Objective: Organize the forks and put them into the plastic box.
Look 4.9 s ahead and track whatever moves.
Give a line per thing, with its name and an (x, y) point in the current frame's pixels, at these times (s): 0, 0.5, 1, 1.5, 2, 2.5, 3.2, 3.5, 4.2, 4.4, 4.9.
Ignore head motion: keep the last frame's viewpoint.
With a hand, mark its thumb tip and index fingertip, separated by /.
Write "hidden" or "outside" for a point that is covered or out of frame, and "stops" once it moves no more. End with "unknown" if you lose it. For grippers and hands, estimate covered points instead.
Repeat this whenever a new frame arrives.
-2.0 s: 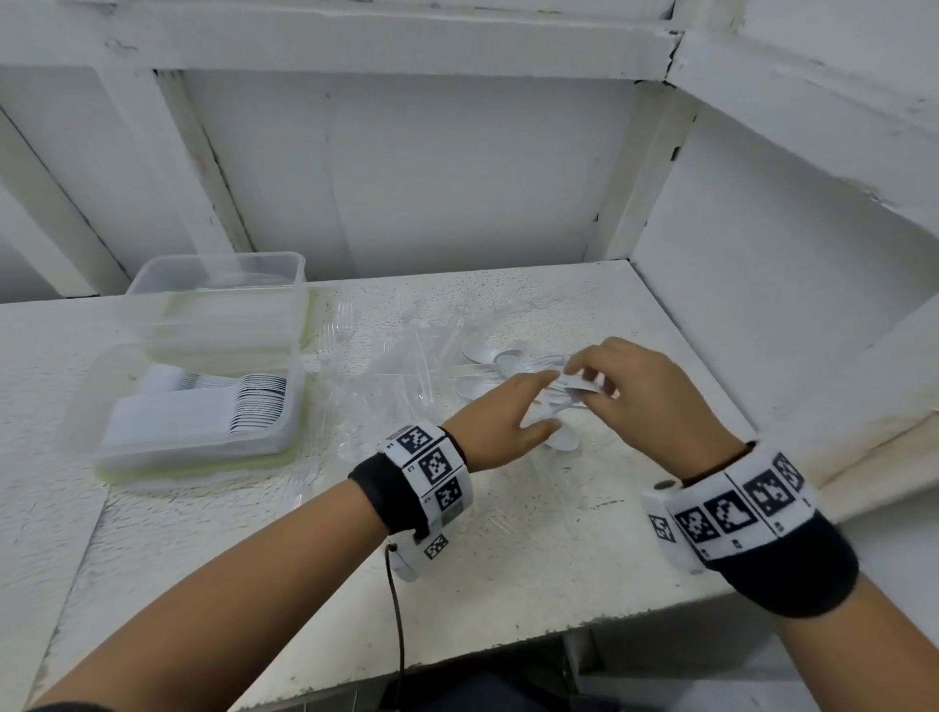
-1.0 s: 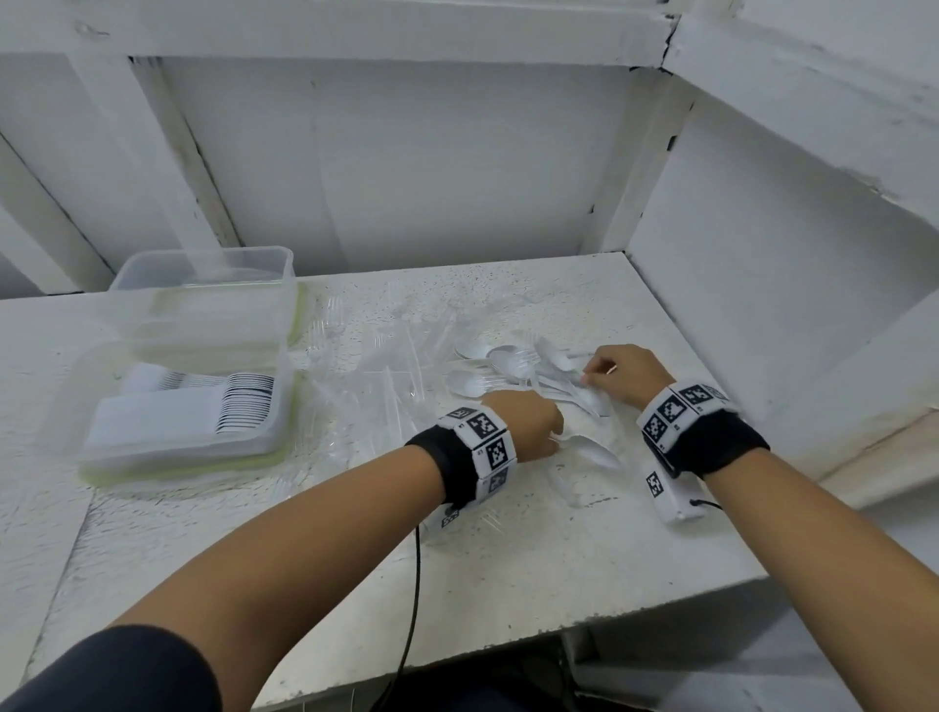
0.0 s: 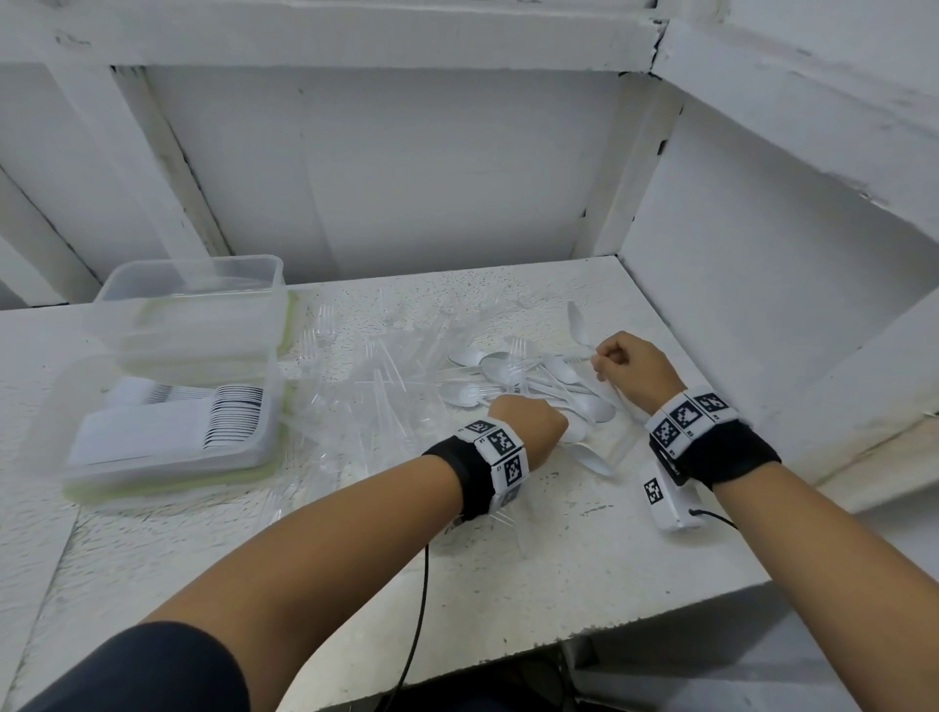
bunch of white plastic spoons: (581, 455) (514, 303) (479, 300) (569, 406) (564, 408) (439, 302) (392, 346) (394, 354) (386, 369) (391, 377) (352, 414)
few white plastic spoons: (584, 335) (577, 371) (609, 325) (629, 346) (607, 344) (540, 373) (519, 377) (515, 382) (514, 355) (493, 339) (430, 365)
left hand: (537, 424)/(538, 430) (516, 308)/(525, 307) (496, 319)/(481, 318) (532, 415)/(524, 410) (525, 404)/(519, 409) (436, 330)/(445, 332) (387, 376)/(400, 377) (388, 386)/(402, 388) (378, 400)/(396, 401) (383, 410)/(403, 414) (374, 409)/(387, 423)
right hand: (596, 355)/(597, 355) (590, 383)/(598, 399) (608, 332)/(596, 339) (630, 366)/(617, 366) (602, 360)/(606, 369) (554, 386)/(567, 396) (537, 394)/(542, 398) (530, 397)/(555, 410) (523, 367)/(531, 387) (491, 342)/(495, 365) (419, 360)/(421, 372)

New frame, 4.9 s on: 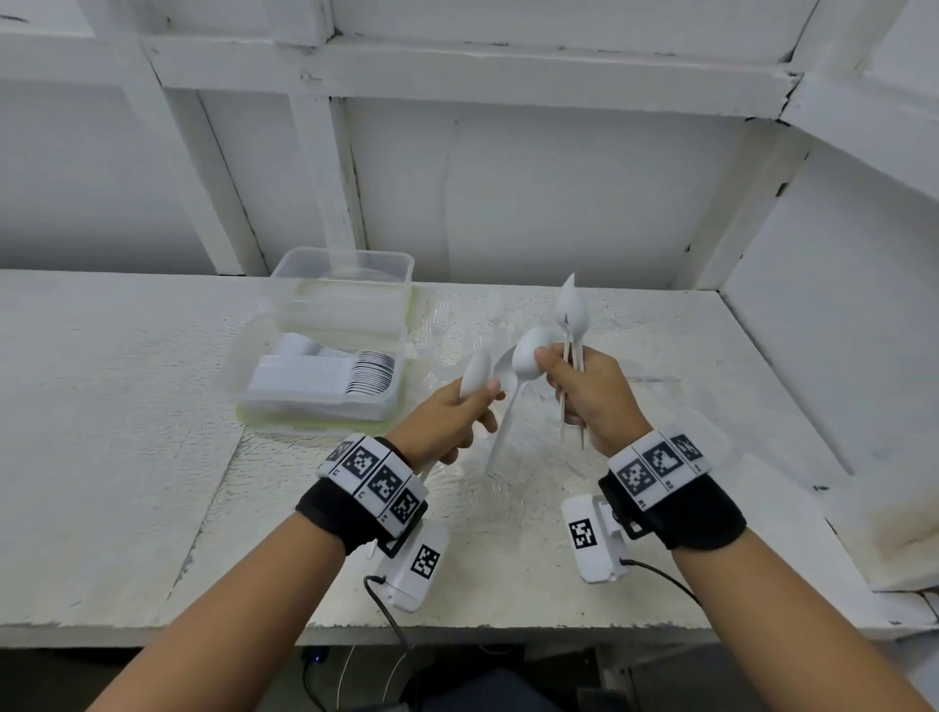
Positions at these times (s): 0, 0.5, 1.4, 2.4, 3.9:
bunch of white plastic spoons: (477, 382) (465, 391) (459, 389) (469, 408) (469, 380)
few white plastic spoons: (572, 335) (554, 338) (549, 338) (522, 318) (514, 347)
left hand: (498, 379)/(503, 396) (471, 392)/(476, 400) (469, 383)/(477, 399) (480, 374)/(506, 393) (479, 374)/(484, 380)
right hand: (540, 345)/(541, 355) (525, 349)/(529, 363) (521, 356)/(525, 371) (495, 343)/(514, 334) (505, 370)/(506, 386)

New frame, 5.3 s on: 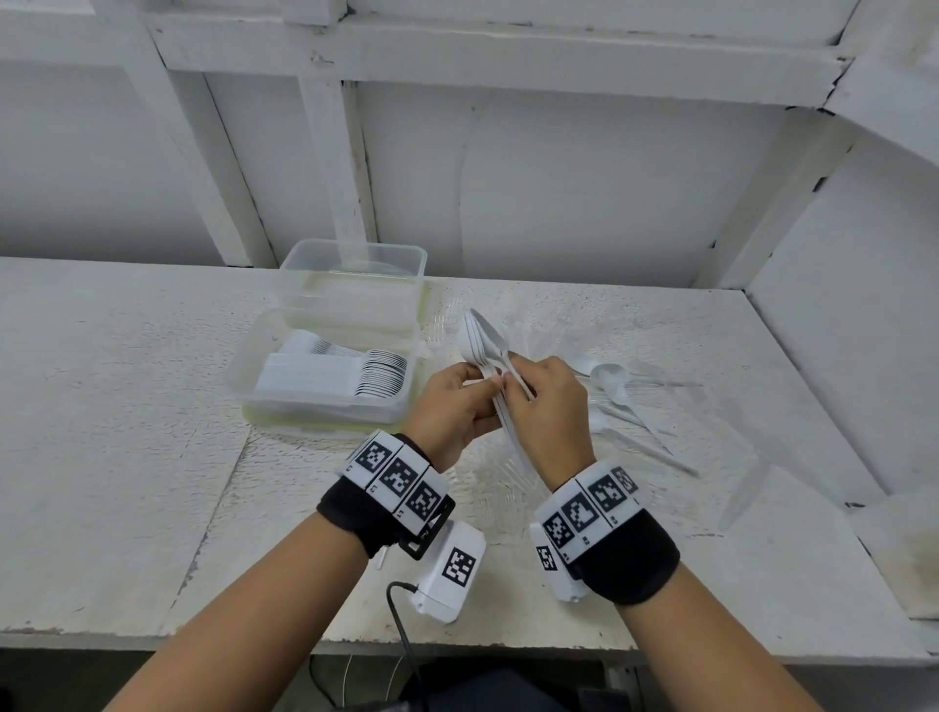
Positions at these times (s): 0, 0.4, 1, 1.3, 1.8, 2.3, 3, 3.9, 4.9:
bunch of white plastic spoons: (496, 376) (491, 379) (483, 376) (471, 381) (457, 378) (449, 413) (365, 276) (336, 351) (346, 344)
left hand: (503, 376)/(507, 376) (498, 381)/(504, 388) (486, 372)/(493, 379) (478, 372)/(489, 379) (459, 380)/(481, 387) (456, 420)/(459, 356) (314, 353)/(330, 344) (252, 309)/(257, 298) (262, 306)/(266, 300)
right hand: (507, 365)/(503, 341) (497, 382)/(480, 372) (510, 369)/(506, 349) (494, 374)/(485, 359) (490, 379)/(471, 373) (454, 413)/(443, 393) (384, 298)/(389, 289) (352, 342)/(359, 345) (369, 320)/(370, 331)

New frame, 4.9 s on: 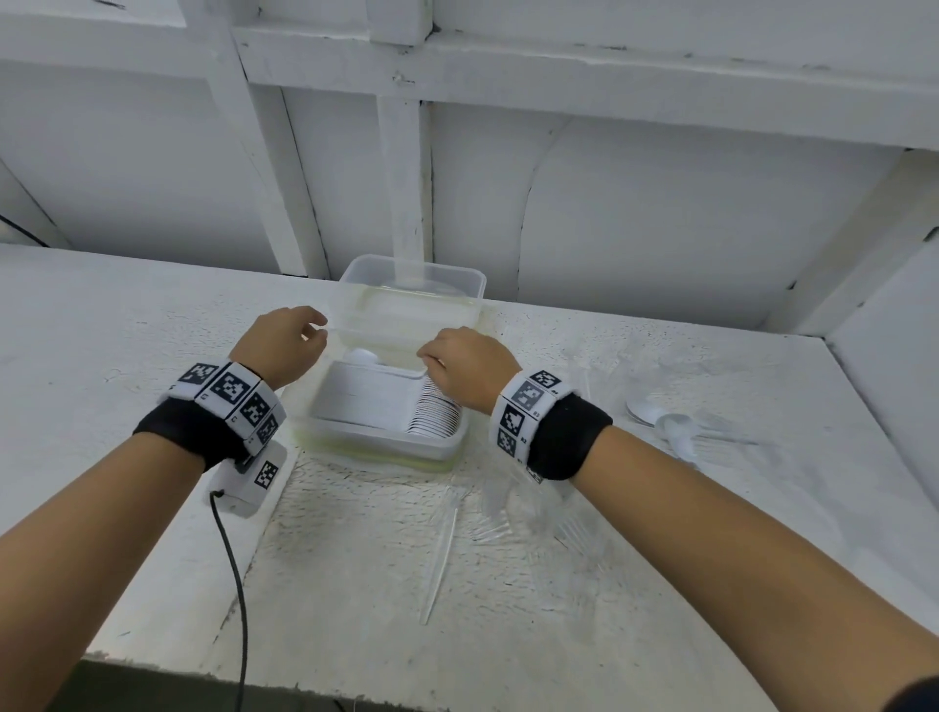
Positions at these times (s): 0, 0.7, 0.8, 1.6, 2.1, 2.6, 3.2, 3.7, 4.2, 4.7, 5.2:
stack of white plastic spoons: (653, 415) (651, 424) (656, 427) (627, 397) (542, 364) (608, 351) (644, 404) (606, 338) (580, 333) (568, 350) (578, 357)
few white plastic spoons: (684, 437) (687, 434) (685, 435) (682, 435) (680, 378) (711, 364) (764, 369) (675, 376) (687, 373) (668, 448) (728, 410)
left hand: (321, 329)/(323, 322) (648, 410)/(645, 409) (651, 426)/(635, 431) (631, 387)/(632, 384) (563, 345)/(565, 338) (630, 366)/(616, 361) (638, 410)/(632, 405) (604, 340)/(598, 334) (588, 333)/(586, 334) (581, 344)/(591, 340) (611, 338)/(604, 352)
right hand: (428, 352)/(426, 362) (721, 436)/(704, 434) (728, 440)/(714, 442) (723, 462)/(704, 456) (692, 395)/(689, 405) (729, 357)/(727, 375) (739, 384)/(752, 396) (680, 413)/(683, 416) (704, 394)/(703, 409) (690, 476)/(689, 470) (740, 437)/(741, 444)

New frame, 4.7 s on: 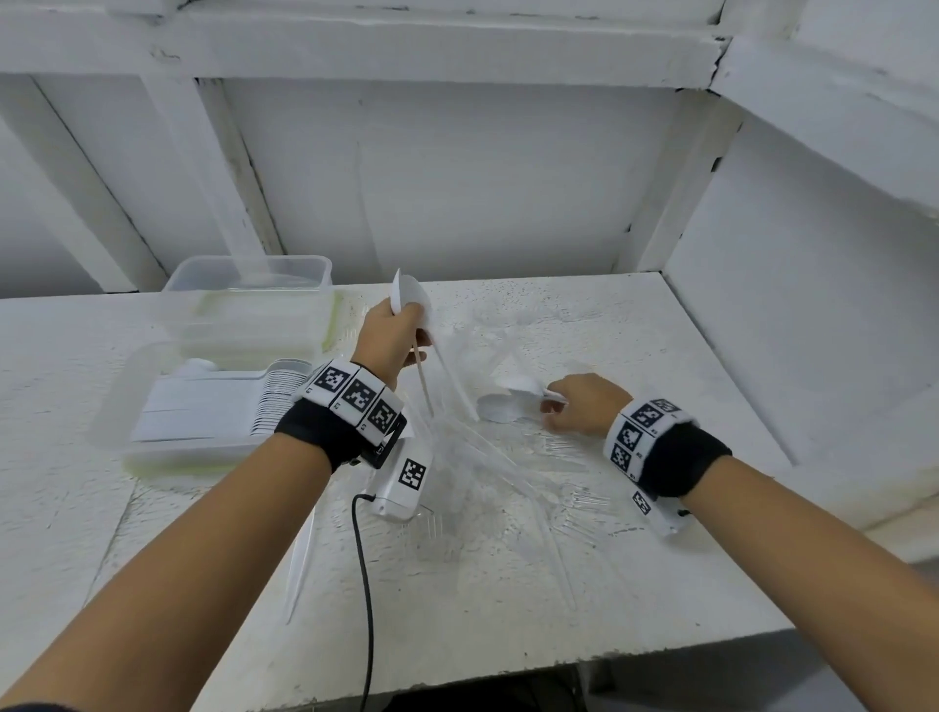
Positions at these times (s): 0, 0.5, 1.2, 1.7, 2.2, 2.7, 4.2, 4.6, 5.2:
stack of white plastic spoons: (414, 320) (422, 326) (446, 381) (356, 423) (298, 456) (238, 458) (286, 459) (285, 452) (300, 450)
few white plastic spoons: (528, 396) (564, 350) (581, 381) (397, 424) (320, 435) (414, 456) (303, 422) (336, 398) (324, 425)
left hand: (415, 311)/(425, 306) (438, 301)/(435, 316) (465, 327)/(467, 355) (366, 373)/(400, 388) (275, 383)/(327, 401) (211, 380)/(239, 412) (285, 398)/(323, 407) (273, 389)/(298, 409) (283, 382)/(327, 388)
right hand: (545, 418)/(547, 413) (574, 373)/(575, 378) (553, 406)/(545, 408) (386, 442)/(378, 440) (313, 455)/(316, 461) (435, 452)/(423, 427) (299, 446)/(306, 470) (326, 422)/(335, 410) (318, 442)/(315, 422)

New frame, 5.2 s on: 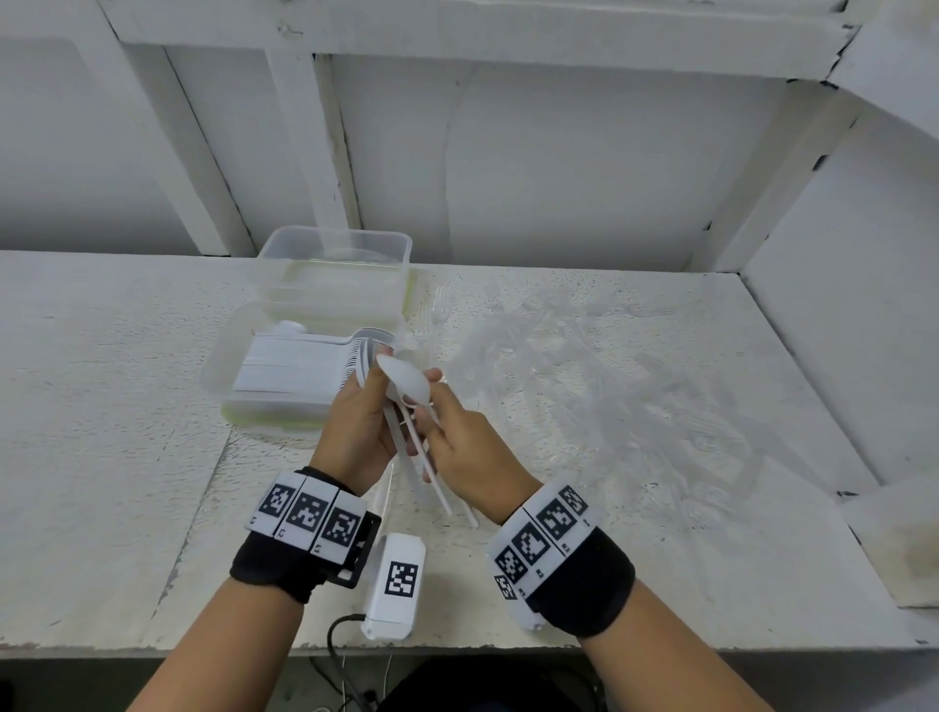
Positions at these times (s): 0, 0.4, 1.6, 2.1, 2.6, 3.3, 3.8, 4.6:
stack of white plastic spoons: (393, 411) (396, 428) (379, 431) (380, 439) (339, 394) (329, 259) (300, 294) (311, 340)
left hand: (387, 345)/(419, 356) (400, 371)/(410, 372) (422, 416)/(407, 385) (411, 446)/(404, 434) (349, 399)/(334, 408) (316, 345)/(332, 331) (302, 342)/(320, 341) (232, 321)/(224, 307)
right hand: (411, 405)/(405, 387) (424, 405)/(410, 394) (425, 391)/(392, 349) (408, 408)/(402, 388) (364, 401)/(363, 390) (343, 272)/(345, 266) (320, 309)/(326, 292) (329, 326)/(344, 329)

